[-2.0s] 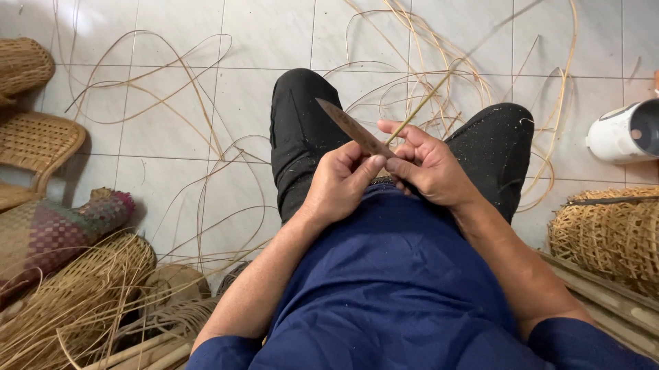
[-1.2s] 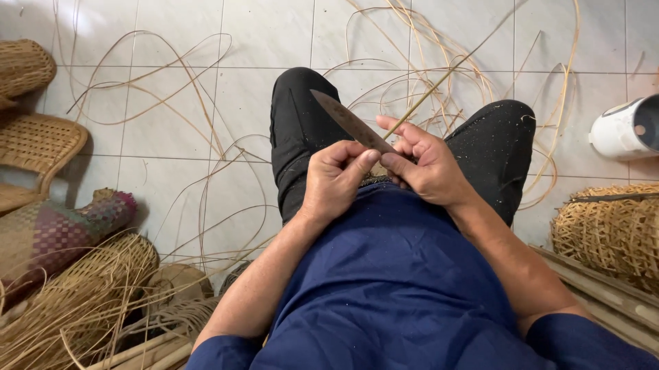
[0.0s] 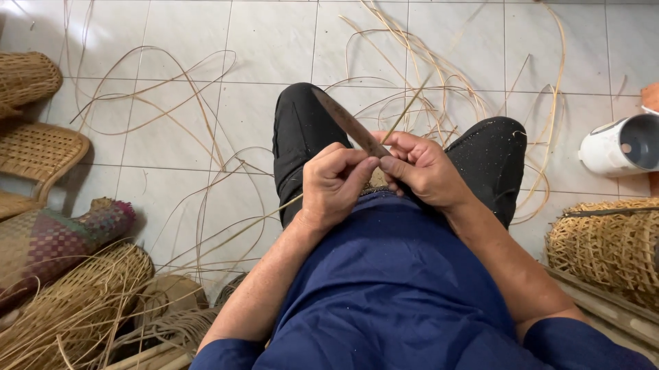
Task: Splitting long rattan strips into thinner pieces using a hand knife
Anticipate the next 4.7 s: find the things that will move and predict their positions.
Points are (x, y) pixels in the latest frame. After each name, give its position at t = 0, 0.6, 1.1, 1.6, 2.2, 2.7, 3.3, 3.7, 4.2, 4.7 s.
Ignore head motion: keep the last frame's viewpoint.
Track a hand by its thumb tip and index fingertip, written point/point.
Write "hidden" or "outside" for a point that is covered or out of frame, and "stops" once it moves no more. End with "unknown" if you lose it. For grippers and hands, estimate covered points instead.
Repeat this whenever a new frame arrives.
black-handled knife: (371, 145) (396, 132) (415, 123) (363, 151) (366, 146) (361, 139) (450, 113) (438, 126) (453, 99) (465, 99)
long greenish rattan strip: (382, 143) (378, 149) (381, 156) (372, 140) (375, 139) (371, 134) (368, 148) (372, 144) (372, 151) (372, 150)
left hand: (375, 159)/(372, 161) (373, 162)/(370, 157) (375, 165)/(374, 159) (365, 156)/(370, 161) (362, 161)/(373, 159) (361, 154)/(359, 155) (357, 160)/(360, 152) (360, 160)/(366, 152) (361, 163)/(365, 163) (360, 165)/(364, 171)
right hand: (383, 161)/(371, 135) (400, 144)/(387, 127) (420, 134)/(410, 111) (383, 162)/(367, 131) (379, 163)/(371, 122) (374, 154)/(364, 128) (440, 103)/(429, 68) (424, 121)/(411, 87) (447, 114)/(432, 71) (456, 104)/(437, 68)

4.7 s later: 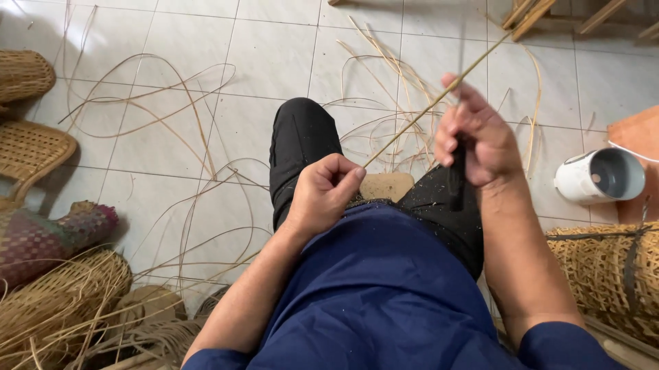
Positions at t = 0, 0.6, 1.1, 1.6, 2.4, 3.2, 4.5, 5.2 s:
black-handled knife: (459, 118) (376, 162) (373, 163) (383, 156) (391, 154) (373, 160) (372, 169) (413, 156)
left hand: (360, 174)/(363, 180) (365, 169)/(362, 173) (363, 166)/(360, 170) (363, 170)/(363, 172) (362, 170)/(365, 177) (361, 163)/(361, 163) (366, 169)/(368, 176) (366, 171)/(367, 171)
right hand: (451, 122)/(435, 88) (396, 174)/(376, 139) (394, 175)/(375, 142) (396, 167)/(376, 131) (403, 167)/(383, 131) (389, 174)/(371, 139) (393, 181)/(375, 146) (414, 153)/(394, 114)

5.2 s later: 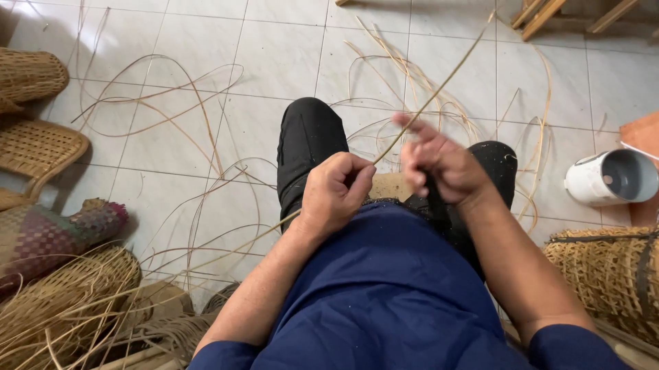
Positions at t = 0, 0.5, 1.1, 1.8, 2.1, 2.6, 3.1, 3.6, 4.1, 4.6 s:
black-handled knife: (417, 154) (393, 167) (429, 149) (429, 147) (427, 124) (389, 151) (375, 163) (371, 159) (370, 162) (377, 157)
long greenish rattan strip: (378, 160) (370, 158) (372, 162) (376, 157) (383, 136) (376, 155) (377, 153) (376, 150) (377, 152) (380, 148)
left hand: (370, 169)/(370, 170) (366, 165)/(362, 167) (364, 169)/(362, 171) (365, 169)/(370, 172) (356, 161)/(357, 160) (371, 169)/(370, 168) (366, 170)/(372, 167) (372, 166)/(373, 166) (377, 166)/(382, 164) (370, 164)/(372, 164)
right hand: (417, 151)/(397, 113) (401, 168)/(384, 136) (420, 145)/(413, 111) (420, 147)/(403, 111) (434, 138)/(415, 108) (395, 165)/(380, 129) (388, 176)/(370, 148) (382, 178)/(371, 145) stops

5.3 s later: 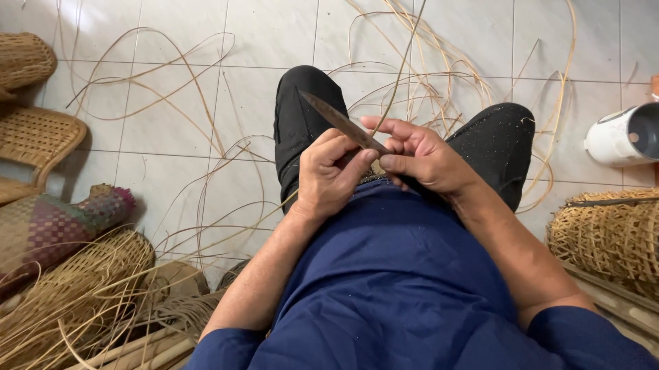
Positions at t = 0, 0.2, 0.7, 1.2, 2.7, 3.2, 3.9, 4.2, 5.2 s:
black-handled knife: (369, 142) (371, 135) (373, 142) (392, 134) (383, 139) (372, 149) (414, 135) (443, 120) (404, 141)
left hand: (375, 153)/(372, 147) (369, 147)/(367, 147) (368, 142)/(370, 147) (366, 145)/(368, 141) (367, 143)/(366, 136) (365, 149)/(367, 149) (361, 146)/(361, 146) stops
right hand: (383, 161)/(368, 119) (380, 157)/(366, 119) (390, 155)/(379, 119) (400, 149)/(382, 114) (402, 149)/(377, 109) (399, 156)/(375, 124) (417, 134)/(400, 104) (430, 116)/(411, 80) (403, 142)/(384, 109)

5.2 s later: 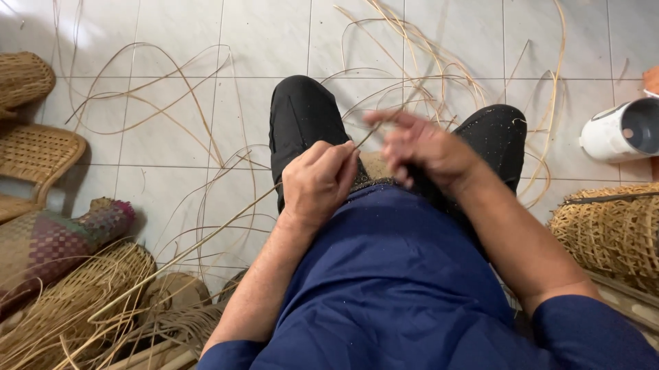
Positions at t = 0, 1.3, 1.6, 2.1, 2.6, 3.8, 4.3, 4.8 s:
black-handled knife: (396, 147) (431, 130) (373, 148) (424, 141) (452, 104) (411, 144) (370, 151) (365, 152)
long greenish rattan strip: (358, 146) (364, 150) (371, 141) (363, 152) (360, 152) (361, 146) (366, 141) (370, 144)
left hand: (355, 153)/(352, 151) (355, 162)/(361, 165) (359, 160)/(361, 157) (354, 159)/(356, 169) (350, 157)/(353, 170) (354, 156)/(357, 153) (355, 156)/(367, 152) (367, 158)/(369, 163)
right hand: (396, 148)/(375, 115) (421, 122)/(404, 95) (396, 152)/(373, 121) (416, 135)/(403, 113) (441, 107)/(423, 73) (405, 140)/(391, 112) (380, 166)/(360, 124) (378, 167)/(360, 126)

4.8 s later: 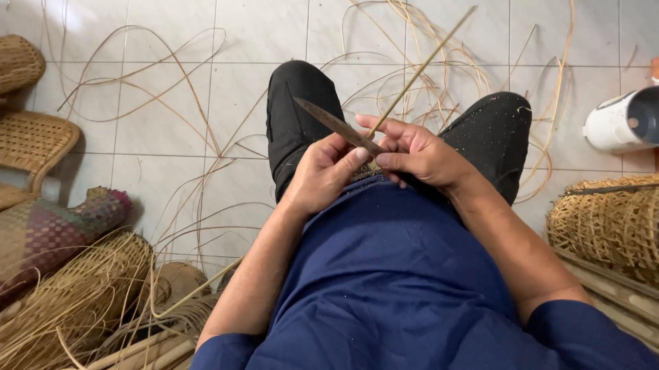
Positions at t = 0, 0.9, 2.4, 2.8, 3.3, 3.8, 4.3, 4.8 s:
black-handled knife: (366, 144) (364, 139) (363, 138) (387, 116) (372, 127) (430, 113) (414, 117) (372, 126)
long greenish rattan strip: (371, 136) (373, 134) (364, 127) (356, 130) (359, 130) (355, 140) (354, 132) (364, 129)
left hand: (368, 150)/(369, 155) (370, 148)/(366, 156) (366, 147)/(363, 148) (348, 137)/(357, 135) (353, 140)/(353, 141) (353, 149)/(351, 143) (347, 139)/(352, 140) (355, 133)/(360, 140)
right hand: (379, 160)/(361, 117) (374, 160)/(363, 115) (375, 156)/(360, 119) (388, 134)/(373, 109) (375, 139)/(364, 115) (421, 105)/(398, 72) (407, 115)/(390, 77) (390, 134)/(369, 96)

